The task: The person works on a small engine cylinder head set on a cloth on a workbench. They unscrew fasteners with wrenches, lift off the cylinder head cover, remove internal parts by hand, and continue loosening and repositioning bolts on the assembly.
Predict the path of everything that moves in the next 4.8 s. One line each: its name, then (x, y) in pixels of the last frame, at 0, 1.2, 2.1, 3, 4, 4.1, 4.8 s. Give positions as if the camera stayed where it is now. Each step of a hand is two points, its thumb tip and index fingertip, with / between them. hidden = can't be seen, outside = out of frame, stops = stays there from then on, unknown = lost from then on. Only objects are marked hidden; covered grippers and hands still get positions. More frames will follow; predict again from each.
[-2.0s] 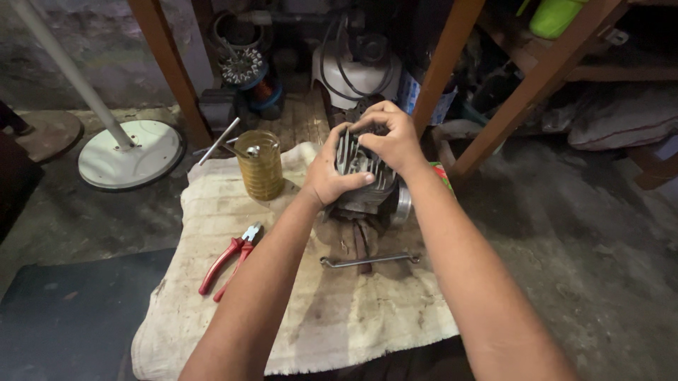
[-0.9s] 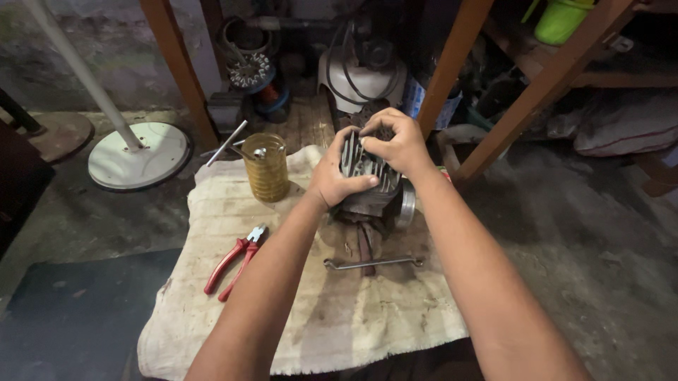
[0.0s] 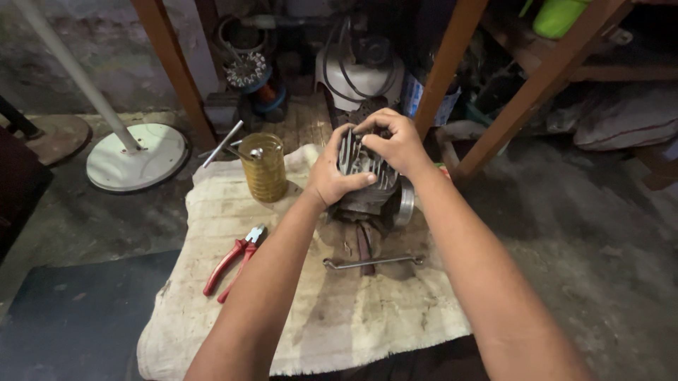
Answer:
silver offset ring wrench: (373, 261) (372, 262) (416, 122) (408, 105) (416, 125) (416, 122) (414, 159)
right hand: (366, 140)/(360, 132) (361, 271)/(361, 265) (370, 121)/(375, 123) (369, 124)/(376, 118) (365, 128)/(381, 135) (363, 127)/(382, 133) (382, 137)/(390, 129)

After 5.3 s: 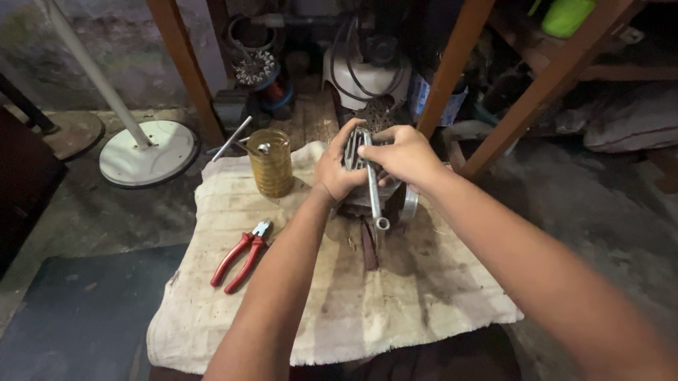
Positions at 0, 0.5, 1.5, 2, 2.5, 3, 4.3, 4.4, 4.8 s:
silver offset ring wrench: (373, 180) (300, 129) (352, 177) (393, 101) (423, 152) (302, 125) (383, 102) (389, 108) (390, 104)
left hand: (375, 172)/(360, 122) (367, 172)/(353, 123) (368, 163)/(357, 126) (379, 188)/(361, 133) (377, 182)/(357, 129) (375, 176)/(365, 145) (379, 190)/(358, 132) stops
right hand: (363, 148)/(370, 151) (316, 115)/(316, 114) (340, 203)/(347, 160) (369, 98)/(389, 65) (393, 141)/(415, 125) (309, 149)/(329, 73) (389, 124)/(370, 119) (387, 122)/(372, 117) (388, 117)/(382, 112)

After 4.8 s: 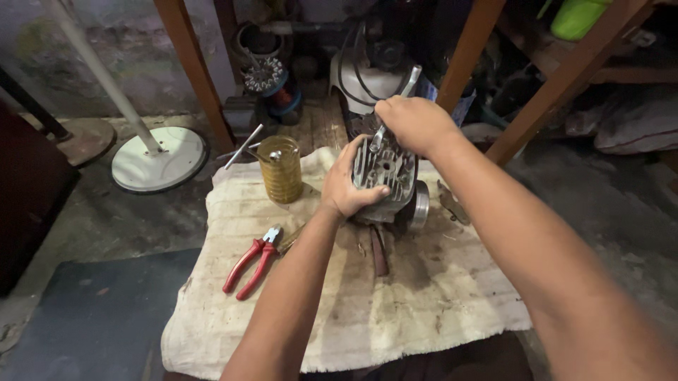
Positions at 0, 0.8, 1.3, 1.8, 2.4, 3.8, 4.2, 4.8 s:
silver offset ring wrench: (397, 108) (421, 143) (421, 137) (421, 140) (463, 207) (437, 220) stops
right hand: (395, 121)/(389, 116) (376, 144)/(373, 129) (372, 141)/(382, 132) (374, 142)/(377, 134) (441, 158)/(440, 169) (439, 186)/(444, 176) (460, 198)/(462, 195) (460, 219)/(469, 210)

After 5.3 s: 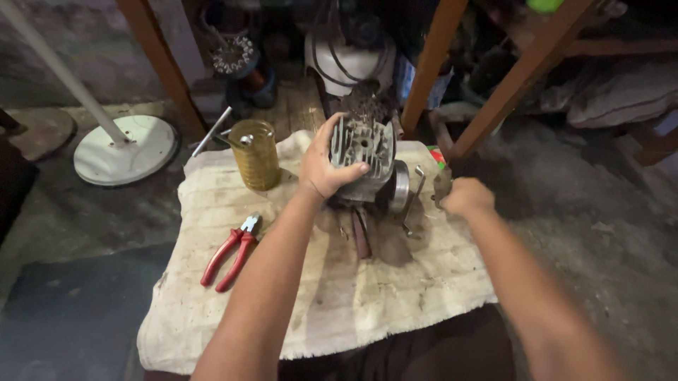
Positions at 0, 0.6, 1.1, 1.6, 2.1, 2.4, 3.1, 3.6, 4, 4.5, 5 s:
silver offset ring wrench: (415, 199) (415, 199) (415, 199) (415, 199) (417, 199) (435, 147) (402, 122) (403, 143) (382, 152) (406, 118) (378, 89)
right hand: (441, 205)/(447, 193) (362, 124)/(354, 113) (364, 131)/(360, 114) (363, 130)/(356, 120) (410, 200)/(419, 194) (431, 154)/(430, 139) (390, 110)/(395, 123) (383, 119)/(391, 145) (372, 128)/(368, 148) (396, 113)/(415, 117) (382, 34)/(387, 47)

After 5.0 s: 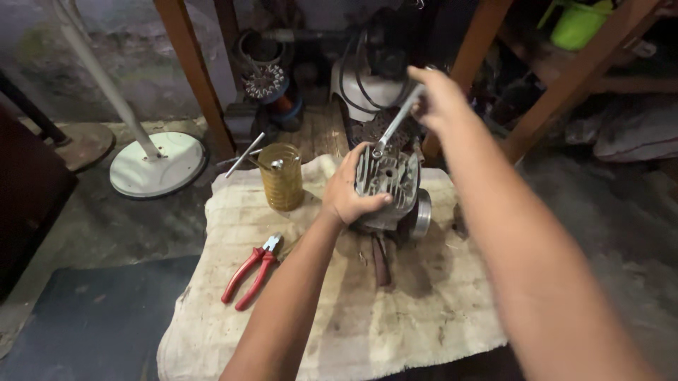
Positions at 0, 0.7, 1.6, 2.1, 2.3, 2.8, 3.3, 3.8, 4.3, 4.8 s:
silver offset ring wrench: (400, 116) (382, 189) (393, 189) (319, 126) (405, 191) (314, 138) (427, 154) (332, 115) (402, 187) (432, 155)
left hand: (388, 199)/(367, 143) (382, 188)/(364, 138) stops
right hand: (407, 64)/(411, 76) (377, 233)/(375, 232) (365, 194)/(407, 214) (315, 102)/(342, 131) (347, 168)/(386, 189) (324, 117)/(343, 138) (395, 144)/(409, 134) (342, 121)/(331, 94) (400, 177)/(383, 179) (385, 135)/(392, 132)

